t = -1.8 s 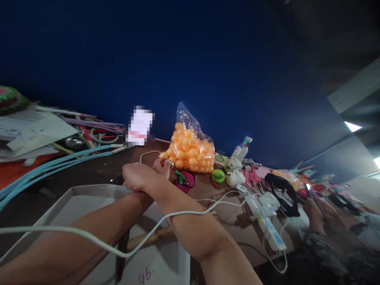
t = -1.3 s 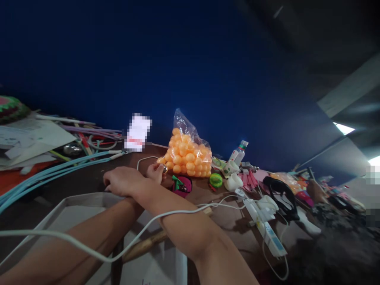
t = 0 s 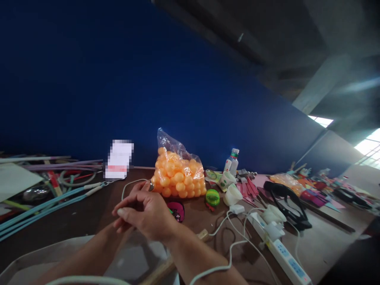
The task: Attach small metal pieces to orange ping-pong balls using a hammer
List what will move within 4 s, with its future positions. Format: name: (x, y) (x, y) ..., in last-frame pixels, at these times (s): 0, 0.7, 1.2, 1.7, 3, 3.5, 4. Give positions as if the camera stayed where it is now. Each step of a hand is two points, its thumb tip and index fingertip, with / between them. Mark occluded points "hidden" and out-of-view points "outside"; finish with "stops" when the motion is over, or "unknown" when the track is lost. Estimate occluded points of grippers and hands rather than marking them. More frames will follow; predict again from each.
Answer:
small shiny metal bell: hidden (152, 189) (153, 190) (153, 190) hidden (154, 181) (156, 182)
right hand: (115, 212)/(115, 212) (113, 219)/(115, 216) (115, 215)/(117, 214) (112, 217)/(115, 215) (121, 210)/(125, 210) (165, 176)/(166, 176) (161, 180)/(162, 179)

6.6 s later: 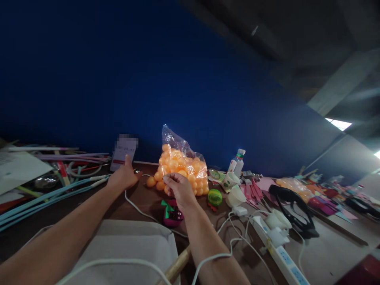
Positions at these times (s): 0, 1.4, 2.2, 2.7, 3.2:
small shiny metal bell: (137, 172) (160, 173) stops
left hand: (142, 171)/(126, 156) (159, 175)/(160, 171) (161, 174)/(163, 171) unknown

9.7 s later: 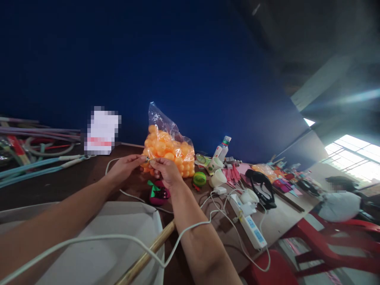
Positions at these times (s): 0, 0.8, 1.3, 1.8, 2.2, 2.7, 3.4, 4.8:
right hand: (149, 161)/(152, 165) (149, 162)/(151, 164) (148, 161)/(152, 165) (149, 162)/(153, 164) (149, 163)/(152, 164) (149, 163)/(153, 164) (150, 160)/(152, 159) (148, 157)/(150, 156)

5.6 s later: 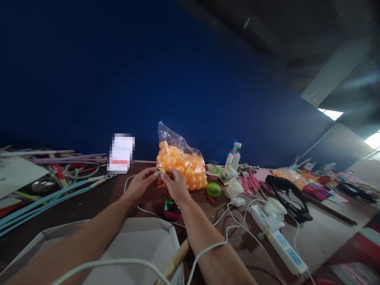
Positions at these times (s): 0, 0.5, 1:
right hand: (161, 173)/(162, 173) (138, 246)/(136, 231) outside

